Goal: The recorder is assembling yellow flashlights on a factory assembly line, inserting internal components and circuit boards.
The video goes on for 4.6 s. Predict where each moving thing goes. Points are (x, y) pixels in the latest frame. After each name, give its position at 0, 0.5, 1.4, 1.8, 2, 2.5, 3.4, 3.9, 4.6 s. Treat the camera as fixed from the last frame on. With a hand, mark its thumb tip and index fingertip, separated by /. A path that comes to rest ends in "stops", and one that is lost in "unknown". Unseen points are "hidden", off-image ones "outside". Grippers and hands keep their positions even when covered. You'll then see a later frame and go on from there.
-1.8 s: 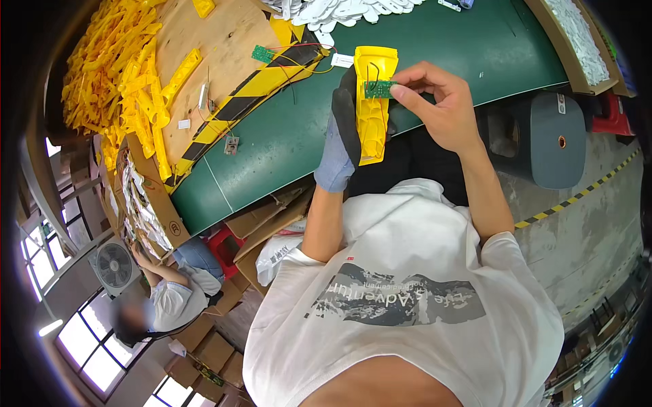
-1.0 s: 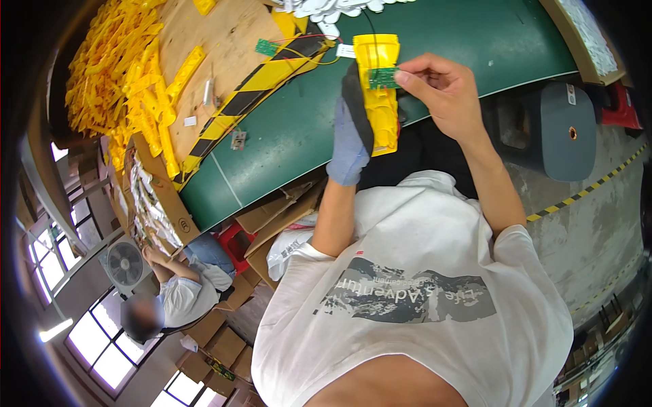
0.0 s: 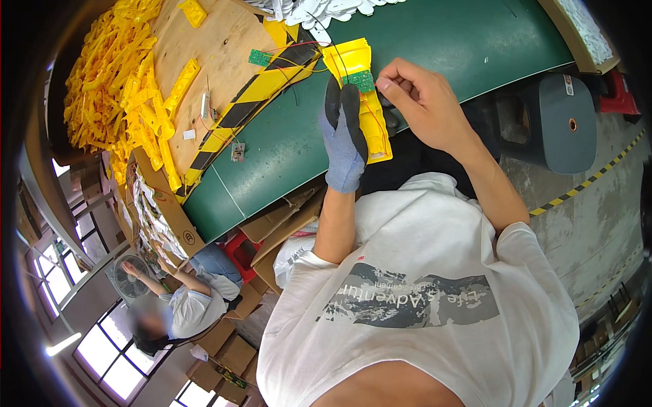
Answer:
yellow flashlight shell: (365, 102) (363, 102) (321, 113) (349, 103) (363, 99) (352, 110) (357, 106) stops
green circuit board with wires: (358, 81) (356, 80) (299, 103) (318, 104) hidden hidden hidden (327, 123) (330, 123)
small white plastic strip: hidden hidden hidden hidden hidden hidden outside (459, 1) (453, 33)
left hand: (351, 82)/(357, 75) (348, 80)/(353, 73) (298, 115)/(286, 89) (343, 129)/(319, 100) (360, 114)/(356, 95) (341, 120)/(333, 113) (341, 120)/(335, 110) stops
right hand: (383, 86)/(386, 89) (374, 86)/(380, 93) (365, 141)/(353, 115) (389, 113)/(375, 90) (390, 112)/(371, 82) (399, 115)/(376, 86) outside (458, 6)/outside (464, 28)/(468, 26)

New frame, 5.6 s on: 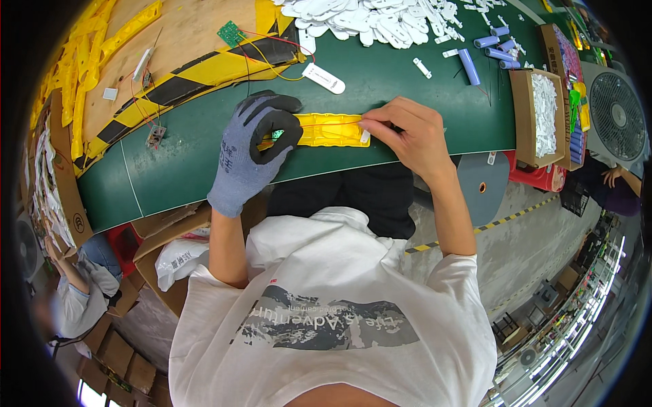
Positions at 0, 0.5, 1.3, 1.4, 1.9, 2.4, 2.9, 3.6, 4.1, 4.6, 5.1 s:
yellow flashlight shell: (312, 130) (309, 130) (312, 128) (308, 128) (307, 126) (303, 126) (293, 119) (276, 138) (295, 130) stops
green circuit board with wires: (277, 134) (273, 137) (280, 133) (279, 132) (280, 131) (276, 132) (277, 108) (263, 114) (285, 108) stops
small white plastic strip: (366, 135) (363, 121) hidden hidden hidden hidden hidden hidden hidden hidden hidden
purple cylindrical battery: (469, 66) (469, 66) (378, 111) (345, 124) (341, 128) (331, 127) (324, 134) (279, 165) (295, 158) (298, 166) (300, 166)
white oval plastic plate: hidden hidden hidden hidden hidden hidden hidden (359, 30) (336, 50) (318, 124) (306, 107)
left hand: (291, 137)/(289, 125) (283, 138)/(284, 124) (293, 132)/(293, 122) (293, 132)/(293, 122) (294, 133)/(292, 121) (290, 134)/(291, 122) (261, 170)/(214, 136) (280, 117)/(257, 79) (286, 106)/(284, 82) (293, 112)/(291, 93) (288, 111)/(280, 91)
right hand: (367, 125)/(370, 117) (365, 131)/(361, 113) (380, 119)/(384, 83) (347, 132)/(358, 112) (339, 140)/(339, 125) (335, 139)/(330, 128) (320, 153)/(335, 122) (355, 39)/(353, 18) (341, 58)/(337, 39) (312, 127)/(313, 102) (307, 126)/(306, 94)

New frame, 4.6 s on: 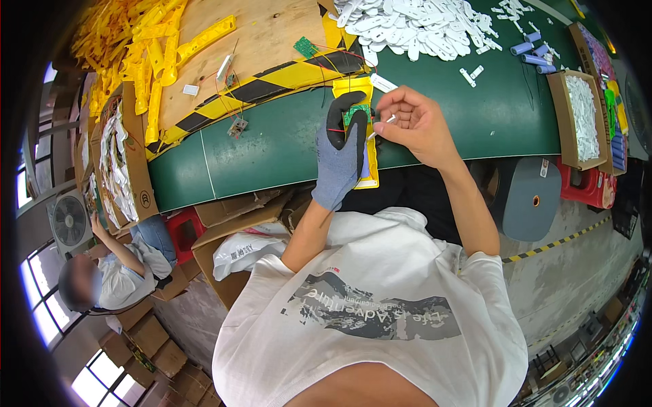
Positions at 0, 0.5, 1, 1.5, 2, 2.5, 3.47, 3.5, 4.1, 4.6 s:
yellow flashlight shell: (367, 134) (365, 133) (368, 134) (366, 133) (370, 136) (384, 122) (398, 114) (398, 115) (397, 113) (402, 109)
green circuit board with wires: (358, 115) (355, 115) (359, 116) (359, 116) (363, 125) (378, 111) (398, 97) (398, 98) (397, 95) (403, 94)
purple cylindrical battery: (365, 163) (366, 163) hidden hidden hidden hidden (413, 138) stops
white oval plastic plate: (382, 126) (372, 112) (372, 118) (372, 117) (378, 125) (391, 114) (409, 96) (408, 96) (405, 94) (416, 95)
left hand: (361, 116)/(358, 100) (356, 114)/(349, 97) (363, 117)/(356, 102) (364, 119)/(359, 107) (364, 129)/(367, 115) (392, 118)/(387, 87) (381, 95)/(386, 73) (380, 97)/(387, 75) (390, 99)/(361, 64) (400, 101)/(387, 82)
right hand: (378, 129)/(378, 108) (373, 127)/(371, 101) (375, 136)/(373, 105) (374, 132)/(372, 107) (379, 140)/(377, 114) (392, 134)/(393, 101) (414, 110)/(409, 109) (413, 110)/(409, 111) (412, 110)/(412, 102) (413, 109)/(416, 90)

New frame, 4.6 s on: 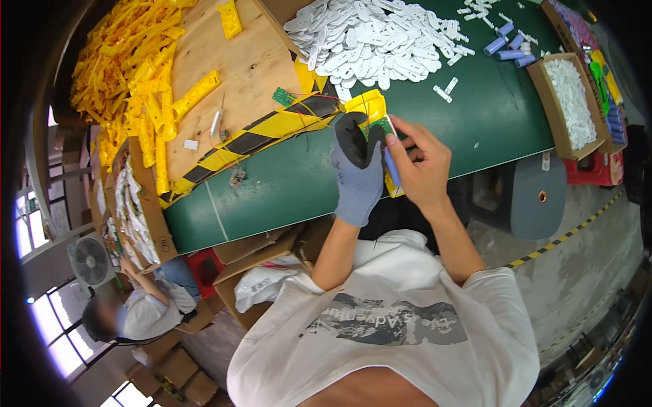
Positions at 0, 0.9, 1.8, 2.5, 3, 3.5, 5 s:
yellow flashlight shell: (381, 142) (385, 141) (387, 143) (386, 132) (406, 133) outside outside
green circuit board with wires: (380, 127) (390, 129) (388, 123) (374, 114) (395, 117) outside hidden
purple cylindrical battery: (392, 167) hidden (397, 173) (395, 150) (419, 150) outside hidden
white oval plastic plate: (391, 126) (398, 126) (395, 123) (389, 112) (405, 114) hidden hidden
yellow flashlight shell: (230, 19) (230, 19) (230, 19) (230, 19) (230, 19) (230, 19) (235, 44)
left hand: (377, 135)/(363, 119) (386, 133)/(381, 124) (384, 130)/(379, 113) (357, 118)/(346, 97) (382, 119)/(376, 98) (348, 181)/(338, 156) (271, 44)/(255, 33)
right hand: (390, 140)/(391, 121) (400, 137)/(399, 118) (402, 137)/(397, 115) (391, 179)/(404, 131) (411, 176)/(422, 139) outside (472, 124)/(472, 115)

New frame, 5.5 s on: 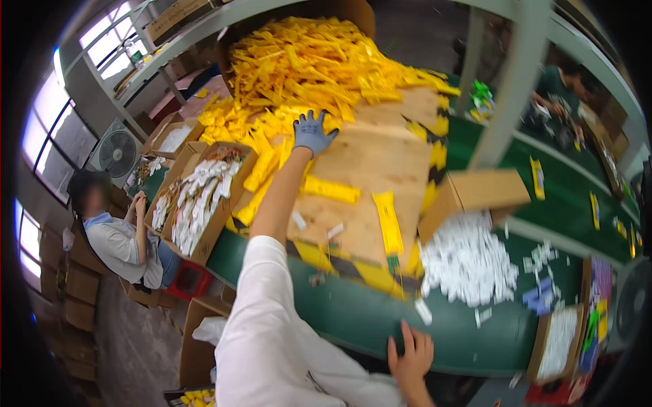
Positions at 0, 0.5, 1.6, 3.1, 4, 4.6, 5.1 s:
bunch of yellow flashlight shells: (311, 110) (320, 112) (333, 157) stops
yellow flashlight shell: (252, 206) (252, 206) (252, 206) (252, 206) (262, 199) (227, 262) (360, 393)
left hand: (337, 132)/(322, 110) (342, 121)/(329, 103) (369, 321)/(368, 305) (388, 323)/(387, 307) (271, 223)/(260, 208) (203, 259)/(205, 238) (367, 391)/(381, 383)
right hand: (393, 341)/(403, 325) (400, 367)/(407, 357) outside outside (420, 295)/(411, 318) (420, 305)/(427, 300) (408, 316)/(418, 310)

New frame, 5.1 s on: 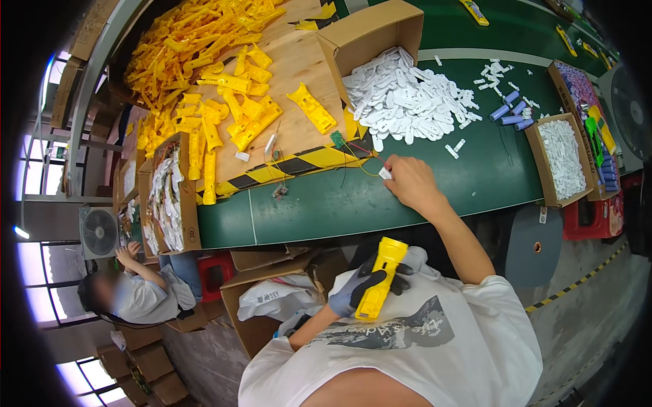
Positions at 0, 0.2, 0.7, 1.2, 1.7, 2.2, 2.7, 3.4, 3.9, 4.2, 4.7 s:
green circuit board wired to a white tab: (337, 139) (350, 137) (467, 214) hidden hidden hidden (462, 203) (433, 189) (405, 172) (404, 173) (410, 175)
yellow flashlight shell: (380, 278) (371, 275) (348, 167) (355, 168) (376, 168) (394, 163) (381, 149) (378, 176) (402, 188) (402, 188) (407, 191)
left hand: (382, 272)/(398, 260) (369, 277)/(384, 272) (361, 152)/(379, 146) (374, 139)/(392, 132) (398, 118)/(415, 115) (424, 118)/(441, 118) (370, 134)/(379, 130) (364, 154)/(377, 160) (396, 178)/(401, 175) (396, 178)/(402, 177) (399, 180)/(407, 182)
right hand: (387, 181)/(392, 171) (378, 186)/(382, 184) (398, 221)/(395, 213) (397, 212)/(398, 204) (407, 182)/(409, 159) (406, 199)/(404, 168) (452, 196)/(448, 177) (436, 188)/(435, 177) (408, 172)/(409, 166) stops

